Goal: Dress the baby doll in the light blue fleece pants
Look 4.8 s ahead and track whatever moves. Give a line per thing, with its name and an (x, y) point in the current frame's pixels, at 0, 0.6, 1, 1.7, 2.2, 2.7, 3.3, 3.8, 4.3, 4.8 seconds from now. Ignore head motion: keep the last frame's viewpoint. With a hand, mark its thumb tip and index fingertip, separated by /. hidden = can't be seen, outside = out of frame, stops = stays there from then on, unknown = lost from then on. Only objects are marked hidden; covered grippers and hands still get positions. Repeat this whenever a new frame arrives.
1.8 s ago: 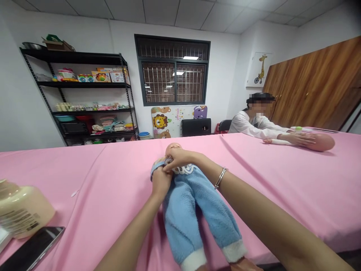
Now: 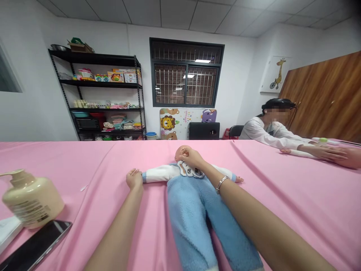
baby doll in white top: (190, 178) (190, 178) (190, 178) (191, 177) (192, 177) (190, 178) (193, 177) (189, 176) (190, 177) (197, 175)
light blue fleece overall pants: (200, 205) (199, 204) (196, 205) (196, 203) (196, 203) (192, 204) (194, 204) stops
left hand: (141, 173)/(137, 170) (178, 170)/(171, 177) (177, 180)/(171, 180) (171, 180)/(170, 181) (174, 191)/(182, 176) (165, 189)/(168, 189) (197, 171)/(201, 170) (202, 168)/(203, 164) (203, 170)/(210, 162) (207, 171)/(206, 157)
right hand: (179, 157)/(181, 155) (204, 169)/(201, 176) (210, 178)/(207, 174) (210, 174)/(215, 176) (209, 178)/(205, 173) (213, 185)/(206, 176) (208, 172)/(209, 174) (221, 178)/(220, 167) (229, 170)/(226, 161) (222, 163)/(228, 149)

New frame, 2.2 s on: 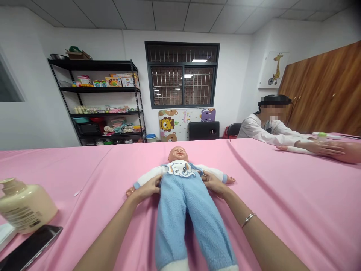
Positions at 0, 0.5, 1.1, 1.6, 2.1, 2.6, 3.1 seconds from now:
left hand: (163, 194)/(172, 179) (155, 192)/(159, 192) (184, 174)/(189, 173) (191, 170)/(194, 166) (193, 172)/(200, 164) (196, 173)/(196, 159) (196, 172)/(196, 161)
right hand: (198, 180)/(195, 175) (202, 187)/(195, 177) (200, 173)/(200, 175) (213, 179)/(213, 167) (220, 170)/(218, 161) (211, 164)/(215, 151) (202, 166)/(209, 152)

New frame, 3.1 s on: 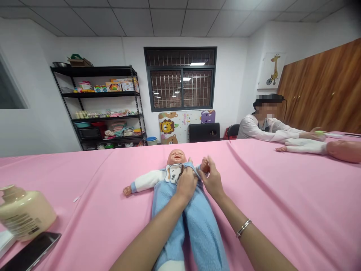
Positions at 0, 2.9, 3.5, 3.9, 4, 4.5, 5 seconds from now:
light blue fleece overall pants: (185, 212) (183, 205) (183, 203) (182, 205) (179, 204) (180, 204) (179, 201)
left hand: (195, 175)/(195, 164) (162, 180)/(162, 186) (161, 178)/(161, 178) (163, 177)/(160, 185) (159, 174)/(156, 183) (157, 169)/(157, 168) (160, 169)/(162, 171)
right hand: (201, 169)/(207, 154) (199, 172)/(203, 179) (165, 268)/(177, 268) outside/(167, 262) (168, 221)/(170, 211) (193, 168)/(190, 164) (186, 164)/(184, 165)

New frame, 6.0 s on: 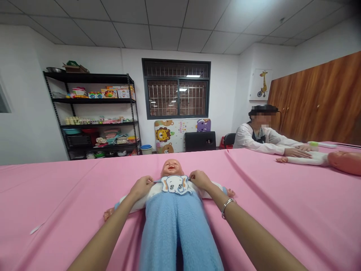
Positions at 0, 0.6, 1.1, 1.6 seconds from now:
left hand: (155, 184)/(155, 185) (156, 199)/(154, 206) (150, 196)/(151, 200) (150, 194)/(151, 199)
right hand: (192, 179)/(189, 179) (195, 199)/(203, 211) (187, 195)/(192, 200) outside

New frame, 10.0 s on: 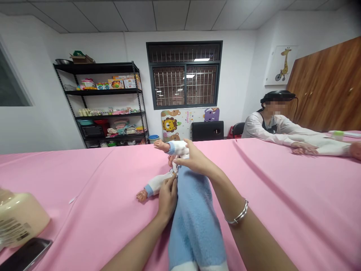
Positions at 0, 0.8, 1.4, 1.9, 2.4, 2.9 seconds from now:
baby doll in white top: (188, 181) (184, 179) (177, 176) stops
light blue fleece overall pants: (193, 211) (191, 206) (180, 201) (180, 200) (181, 199) (183, 199)
left hand: (177, 179)/(179, 173) (167, 174)/(167, 175) (155, 180)/(159, 176) (155, 180)/(158, 178) (157, 184)/(159, 179) (155, 181)/(158, 179)
right hand: (175, 161)/(181, 140) (184, 167)/(195, 157) (203, 164)/(208, 168) (216, 169)/(220, 166) (201, 181)/(197, 179) (198, 179)/(196, 179)

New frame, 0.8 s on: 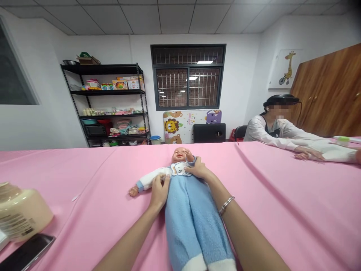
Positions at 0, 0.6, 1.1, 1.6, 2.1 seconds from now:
baby doll in white top: (184, 181) (177, 177) stops
light blue fleece overall pants: (191, 209) (179, 203) (180, 202) (180, 201) (183, 200)
left hand: (168, 176)/(168, 176) (156, 181)/(160, 177) (155, 181)/(158, 179) (157, 184)/(159, 180) (156, 182)/(159, 179)
right hand: (185, 169)/(195, 160) (204, 166)/(209, 170) (217, 172)/(221, 169) (201, 183)/(197, 181) (198, 182)/(196, 181)

